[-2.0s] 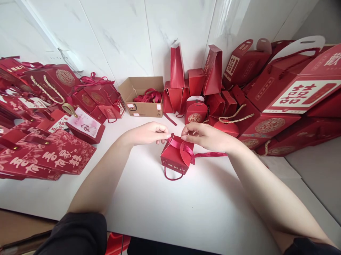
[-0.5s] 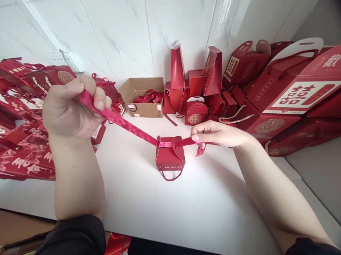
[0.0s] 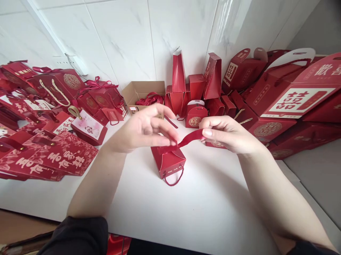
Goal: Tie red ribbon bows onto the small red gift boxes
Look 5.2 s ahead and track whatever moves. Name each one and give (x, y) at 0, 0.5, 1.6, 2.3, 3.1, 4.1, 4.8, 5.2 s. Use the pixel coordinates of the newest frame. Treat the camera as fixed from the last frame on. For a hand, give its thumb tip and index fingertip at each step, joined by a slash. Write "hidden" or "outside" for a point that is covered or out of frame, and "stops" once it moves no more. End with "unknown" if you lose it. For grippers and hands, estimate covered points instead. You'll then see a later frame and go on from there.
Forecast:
small red gift box with cord handle: (168, 159) (171, 164) (171, 163) (171, 164) (171, 162) (170, 161) (170, 162) (174, 164)
red satin ribbon: (186, 140) (194, 147) (191, 141) (191, 140) (192, 137) (185, 130) (186, 107) (203, 113)
left hand: (171, 140)/(172, 122) (194, 155)/(184, 157) (191, 148)/(186, 152) (196, 141)/(191, 148) (190, 141)/(185, 148) (186, 131)/(183, 138) (181, 148)/(184, 145) (173, 165)/(187, 152)
right hand: (201, 133)/(206, 141) (194, 152)/(197, 148) (198, 137)/(200, 136) (198, 137)/(202, 132) (201, 136)/(205, 130) (190, 128)/(190, 128) (193, 81)/(205, 93) (221, 82)/(238, 93)

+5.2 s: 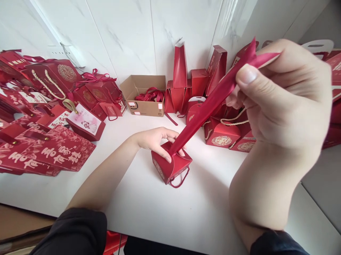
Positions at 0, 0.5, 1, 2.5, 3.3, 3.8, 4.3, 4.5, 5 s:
small red gift box with cord handle: (172, 163) (177, 156) (183, 157) (182, 158) (175, 161) (174, 157) (171, 155) (171, 156) (170, 161)
red satin ribbon: (205, 110) (212, 104) (214, 103) (211, 105) (194, 113) (177, 140) (179, 136) (177, 143) (177, 149)
left hand: (171, 164)/(186, 151) (181, 153)/(186, 146) (184, 152)/(187, 149) (186, 155)/(189, 151) (177, 158)/(181, 156) (177, 156)/(181, 154) (175, 149)/(175, 149) (174, 151)/(171, 151) (171, 155)/(170, 157)
right hand: (230, 73)/(248, 87) (238, 76)/(249, 94) (239, 69)/(243, 93) (236, 68)/(240, 87) (204, 87)/(218, 102) (185, 117)/(185, 121) (185, 159)/(176, 150) (183, 169)/(175, 153) (181, 170)/(174, 155)

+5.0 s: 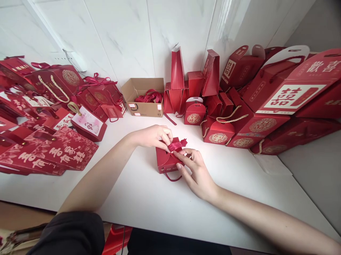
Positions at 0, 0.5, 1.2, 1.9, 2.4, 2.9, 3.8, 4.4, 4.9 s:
small red gift box with cord handle: (170, 157) (171, 158) (172, 164) (170, 157) (174, 150) (174, 153) stops
red satin ribbon: (176, 146) (171, 138) (163, 145) (167, 134) (171, 128) (171, 137) (171, 139) (174, 138) (178, 133)
left hand: (171, 151)/(170, 153) (172, 155)/(175, 152) (169, 162)/(171, 163) (168, 151)/(172, 144) (172, 140)/(175, 136) (170, 148)/(173, 145) (175, 153)/(177, 149) (175, 151)/(174, 149) (177, 147)/(175, 151)
right hand: (181, 165)/(173, 151) (176, 143)/(170, 138) (171, 156)/(165, 158) (169, 145)/(169, 148) (172, 134)/(173, 138) (172, 141)/(174, 145) (173, 144)/(175, 147) (176, 143)/(179, 140) (184, 133)/(181, 123)

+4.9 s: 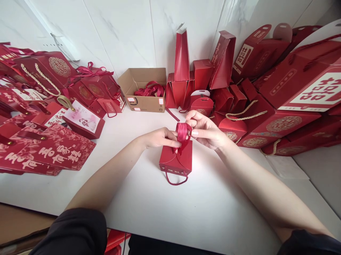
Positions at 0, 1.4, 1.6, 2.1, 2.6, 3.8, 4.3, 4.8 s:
red satin ribbon: (182, 132) (181, 143) (182, 142) (182, 141) (180, 141) (186, 143) (190, 140) (176, 140)
left hand: (181, 147)/(178, 152) (183, 151)/(184, 149) (182, 151)/(177, 153) (181, 152)/(177, 152) (182, 152)/(178, 152) (182, 155)/(177, 153) (182, 155)/(176, 153) (185, 150)/(188, 149)
right hand: (190, 133)/(187, 120) (170, 119)/(167, 117) (184, 138)/(184, 141) (183, 142)/(184, 145) (180, 147)/(185, 147) (192, 140)/(190, 142) (191, 137)/(197, 139) (167, 129)/(171, 128)

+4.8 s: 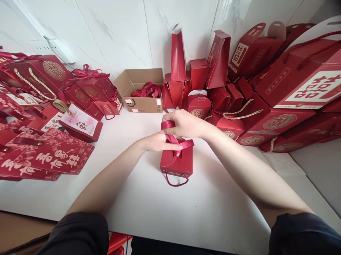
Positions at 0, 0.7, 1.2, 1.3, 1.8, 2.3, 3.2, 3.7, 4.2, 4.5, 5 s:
red satin ribbon: (175, 141) (177, 144) (173, 142) (173, 144) (176, 147) (178, 147) (178, 145) (178, 147) (179, 146) (178, 145) (179, 148)
left hand: (183, 151)/(186, 150) (182, 147)/(183, 154) (183, 145)/(190, 145) (182, 145)/(189, 144) (184, 149)/(183, 156) (184, 146)/(184, 154) (182, 151)/(181, 155) (182, 162)/(180, 154) (180, 160)/(181, 155) (185, 154)/(180, 155) (183, 145)/(179, 155)
right hand: (165, 130)/(169, 129) (188, 144)/(191, 144) (179, 172)/(185, 176) (176, 174)/(179, 181) (172, 181)/(173, 187) (196, 139)/(192, 139) (189, 148)/(185, 149) (186, 145)/(179, 148) (188, 146)/(187, 149) (186, 146)/(185, 150) (189, 150)/(192, 152)

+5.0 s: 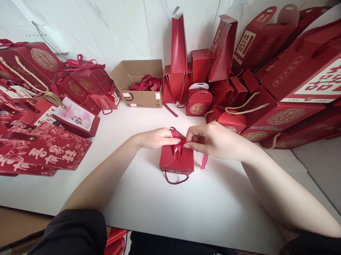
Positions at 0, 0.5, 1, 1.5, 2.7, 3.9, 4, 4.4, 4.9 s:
red satin ribbon: (178, 144) (177, 141) (178, 152) (174, 145) (171, 149) stops
left hand: (182, 141)/(178, 151) (183, 147)/(187, 150) (178, 151)/(180, 153) (174, 145)/(177, 146) (168, 147)/(172, 151) stops
right hand: (188, 145)/(192, 148) (181, 165)/(183, 167) (188, 146)/(189, 148) (188, 144)/(185, 144) (186, 146)/(185, 147) (186, 148)/(180, 147) (186, 147)/(182, 147) (186, 148)/(182, 147) (182, 144)/(179, 147)

